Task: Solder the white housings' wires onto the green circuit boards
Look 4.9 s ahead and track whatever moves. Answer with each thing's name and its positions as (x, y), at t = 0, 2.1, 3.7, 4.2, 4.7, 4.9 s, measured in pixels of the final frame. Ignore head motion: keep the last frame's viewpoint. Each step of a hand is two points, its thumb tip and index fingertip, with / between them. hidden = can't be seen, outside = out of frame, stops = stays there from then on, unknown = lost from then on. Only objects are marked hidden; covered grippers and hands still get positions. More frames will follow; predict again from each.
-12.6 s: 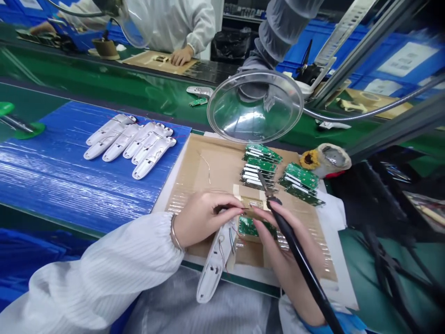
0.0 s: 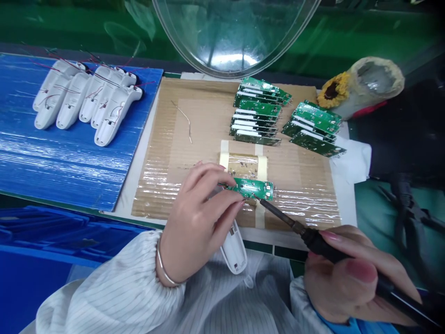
black soldering iron: hidden (348, 237) (280, 182) (277, 184) (274, 187) (277, 193)
white plastic housing with wires: (232, 239) (232, 243) outside outside outside outside
left hand: (238, 202)/(243, 201) (240, 197)/(243, 202) (135, 126)/(138, 119) (99, 4)/outside (166, 91)/(169, 100) (222, 150)/(217, 157)

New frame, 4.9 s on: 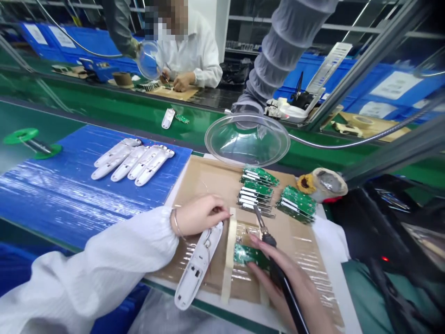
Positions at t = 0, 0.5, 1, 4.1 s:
black soldering iron: (278, 267) (282, 278) (286, 273) (288, 283)
white plastic housing with wires: (200, 263) (196, 290) (201, 293) (194, 299)
left hand: (233, 220)/(229, 224) (239, 242)/(241, 244) (241, 244)/(243, 247) (234, 241)/(232, 249)
right hand: (258, 272)/(260, 243) (251, 254)/(259, 233) (251, 257)/(264, 233) (262, 267)/(263, 244)

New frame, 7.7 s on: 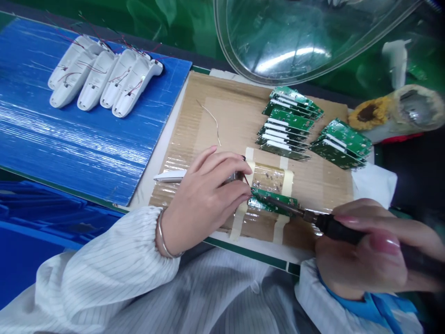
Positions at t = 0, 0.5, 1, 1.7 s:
black soldering iron: (348, 234) (336, 236) outside hidden
white plastic housing with wires: (195, 177) (195, 175) (195, 175) (211, 209)
left hand: (247, 191)/(247, 195) (245, 193)/(243, 196) (240, 198)/(244, 196) (198, 247)/(220, 208)
right hand: (383, 235)/(345, 222) (332, 225)/(324, 222) outside unknown

